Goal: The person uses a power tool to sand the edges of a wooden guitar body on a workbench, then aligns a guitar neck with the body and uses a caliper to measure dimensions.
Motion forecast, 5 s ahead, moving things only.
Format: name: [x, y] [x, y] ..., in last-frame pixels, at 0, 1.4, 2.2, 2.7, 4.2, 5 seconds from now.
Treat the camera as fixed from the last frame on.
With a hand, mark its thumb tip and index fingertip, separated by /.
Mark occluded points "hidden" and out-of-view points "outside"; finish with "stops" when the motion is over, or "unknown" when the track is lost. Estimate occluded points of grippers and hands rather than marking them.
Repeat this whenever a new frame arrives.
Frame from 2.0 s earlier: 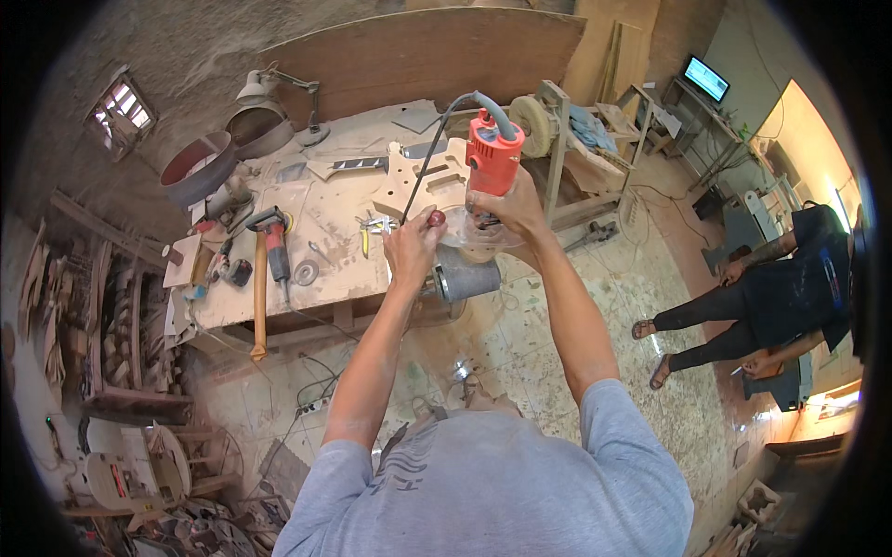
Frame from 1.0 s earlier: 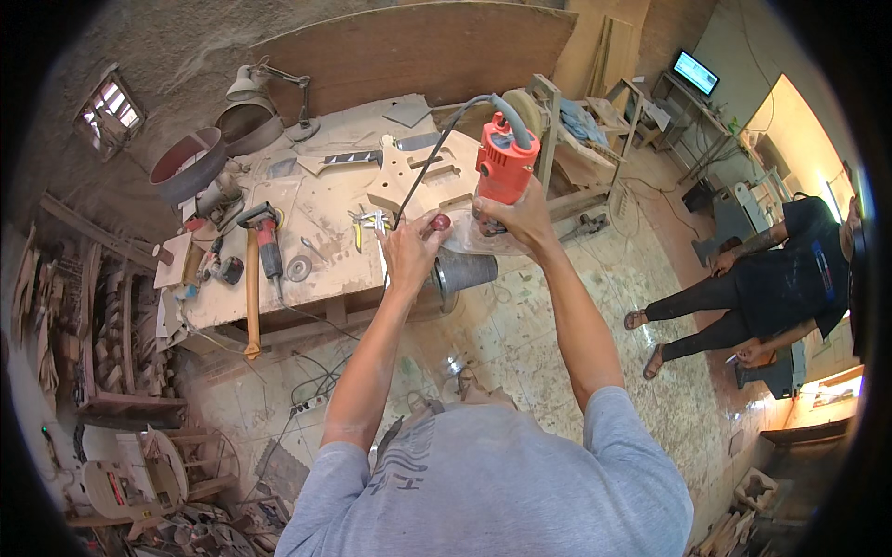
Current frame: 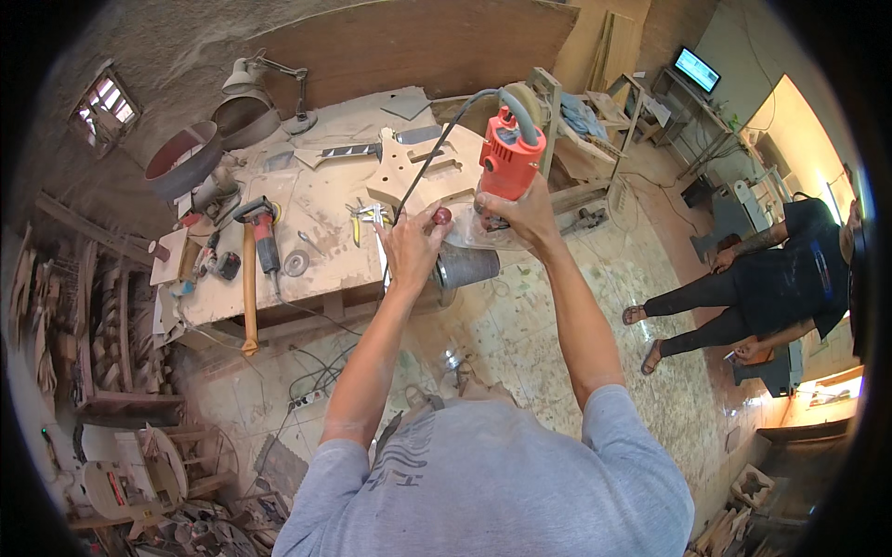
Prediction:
red trim router with clear base: [507, 166] [494, 154] [494, 150] [487, 151] [479, 153] [491, 151]
left hand: [448, 225]/[436, 202] [442, 209]/[429, 194] [442, 209]/[430, 192] [438, 210]/[425, 194] [432, 210]/[419, 194] [442, 211]/[429, 194]
right hand: [481, 200]/[489, 173] [471, 182]/[480, 160] [471, 183]/[476, 152] [464, 181]/[474, 157] [458, 181]/[470, 155] [470, 183]/[476, 155]

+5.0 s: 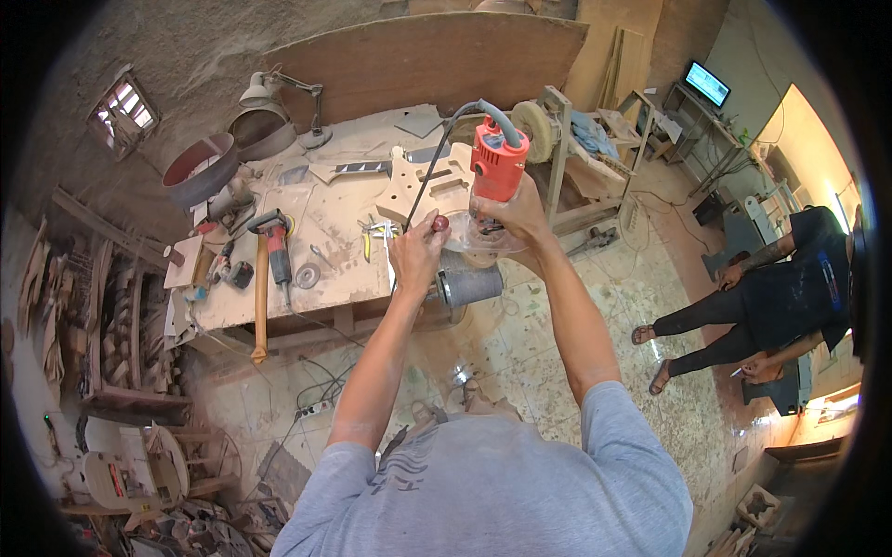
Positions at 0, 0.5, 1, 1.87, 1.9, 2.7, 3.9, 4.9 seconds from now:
red trim router with clear base: [496, 171] [492, 169] [506, 181] [515, 191] [515, 191] [507, 181] [499, 174] [501, 182]
left hand: [448, 230]/[436, 213] [447, 230]/[434, 211] [454, 242]/[443, 222] [458, 250]/[448, 227] [459, 251]/[449, 228] [453, 238]/[443, 218] [448, 233]/[434, 214] [447, 231]/[435, 213]
right hand: [474, 203]/[481, 175] [473, 199]/[483, 177] [481, 215]/[492, 195] [487, 221]/[499, 204] [487, 221]/[500, 203] [481, 211]/[492, 193] [474, 204]/[485, 182] [470, 207]/[488, 184]

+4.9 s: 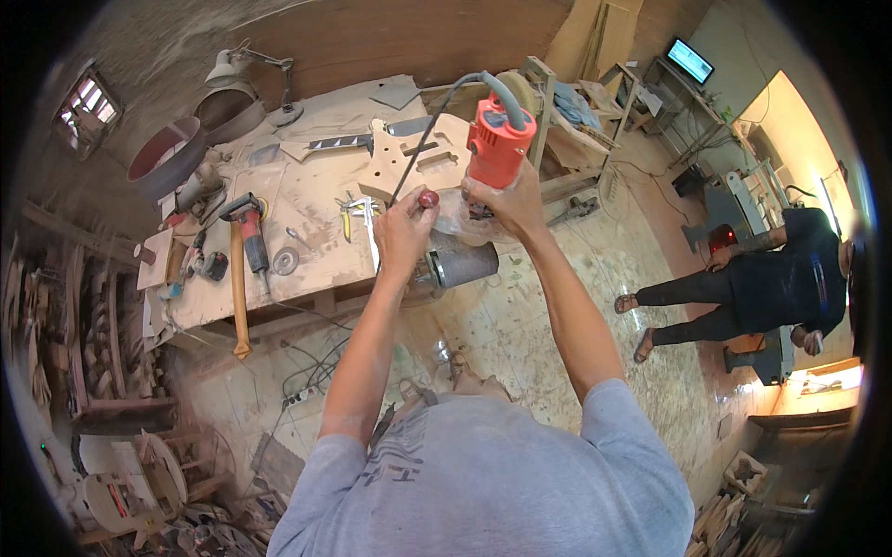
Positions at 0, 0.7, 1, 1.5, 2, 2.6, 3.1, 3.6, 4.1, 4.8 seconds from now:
red trim router with clear base: [495, 155] [510, 170] [502, 154] [494, 151] [493, 154] [507, 172] [486, 156] [497, 173] [479, 160] [500, 178]
left hand: [437, 207]/[423, 188] [444, 217]/[432, 198] [437, 206]/[423, 192] [306, 267]/[318, 270] [425, 234]/[416, 213] [438, 219]/[431, 203] [427, 205]/[420, 194] [431, 219]/[427, 205] [420, 208]/[415, 194] [433, 223]/[430, 203]
right hand: [465, 182]/[483, 157] [473, 201]/[495, 166] [466, 182]/[486, 155] [462, 182]/[482, 157] [463, 180]/[483, 155] [468, 197]/[490, 172] [454, 180]/[475, 152] [457, 198]/[483, 167] [445, 188]/[471, 146] [459, 202]/[484, 173]

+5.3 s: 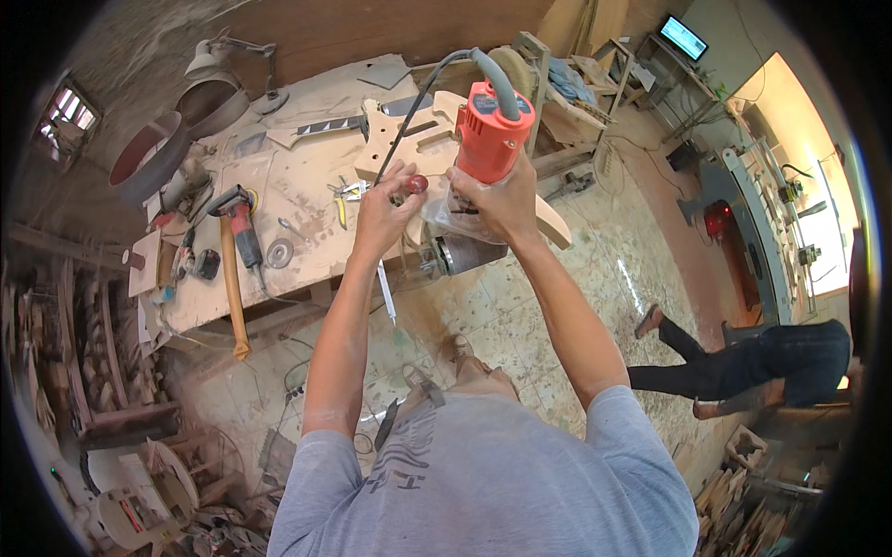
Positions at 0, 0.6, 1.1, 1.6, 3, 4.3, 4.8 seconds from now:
red trim router with clear base: [489, 146] [490, 150] [487, 146] [509, 158] [516, 163] [530, 167] [534, 167]
left hand: [422, 196]/[419, 175] [424, 200]/[421, 180] [420, 197]/[418, 177] [434, 208]/[435, 187] [441, 206]/[440, 189] [453, 206]/[448, 188] [454, 208]/[450, 189]
right hand: [450, 172]/[477, 139] [449, 179]/[475, 147] [447, 174]/[472, 143] [464, 185]/[491, 152] [469, 188]/[500, 155] [482, 192]/[513, 159] [489, 187]/[513, 166]

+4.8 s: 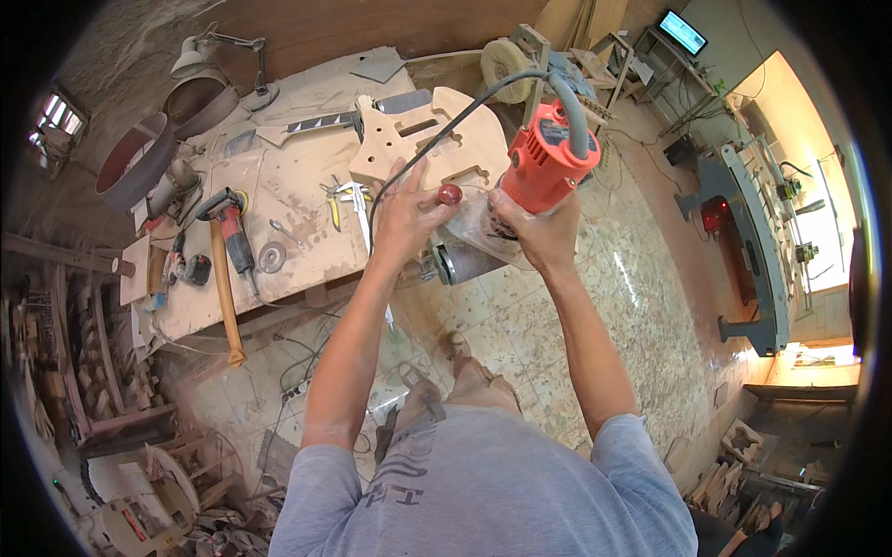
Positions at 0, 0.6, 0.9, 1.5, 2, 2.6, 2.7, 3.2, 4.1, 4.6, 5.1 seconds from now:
red trim router with clear base: [541, 171] [534, 163] [531, 165] [544, 168] [536, 156] [515, 134] [513, 132] stops
left hand: [455, 213]/[450, 192] [450, 207]/[444, 186] [446, 210]/[442, 190] [457, 214]/[450, 191] [454, 207]/[447, 184] [442, 192]/[429, 171] [441, 191]/[425, 171] [439, 192]/[424, 172] [433, 191]/[420, 171] [441, 191]/[425, 172] [440, 190]/[427, 173]
right hand: [494, 194]/[519, 171] [488, 188]/[515, 158] [483, 192]/[509, 162] [498, 199]/[520, 164] [495, 188]/[514, 152] [482, 165]/[496, 145] [482, 163]/[494, 144] [478, 163]/[491, 140] [473, 165]/[486, 139] [479, 163]/[492, 137] [481, 163]/[493, 136]

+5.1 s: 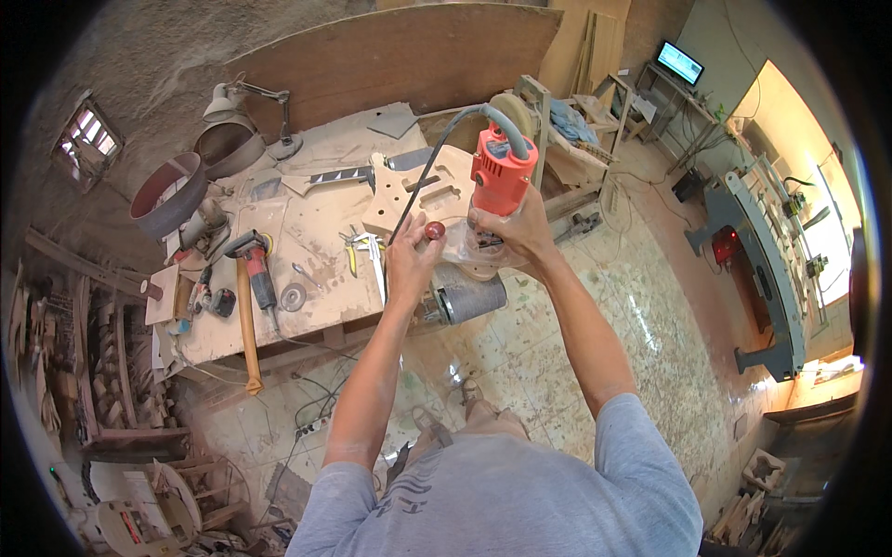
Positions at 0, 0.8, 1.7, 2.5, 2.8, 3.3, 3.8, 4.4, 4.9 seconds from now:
red trim router with clear base: [500, 181] [516, 194] [463, 354] [444, 400] [424, 421] [345, 454] [314, 373] [332, 274] [331, 276]
tan wooden guitar neck: [247, 324] [247, 324] [247, 324] [247, 324] [247, 324] [247, 324] [247, 324] [251, 304] [247, 302]
left hand: [443, 239]/[432, 224] [452, 252]/[447, 235] [410, 394]/[399, 315] [385, 423]/[381, 408] [360, 439]/[351, 436] [296, 479]/[286, 475] [262, 436]/[257, 434] [279, 368]/[262, 365] [277, 375]/[270, 376]
right hand: [475, 214]/[486, 189] [484, 228]/[497, 206] [461, 382]/[469, 326] [460, 409]/[450, 370] [441, 430]/[425, 392] [365, 448]/[334, 435] [333, 375]/[305, 362] [328, 266]/[330, 266] [323, 271]/[326, 270]

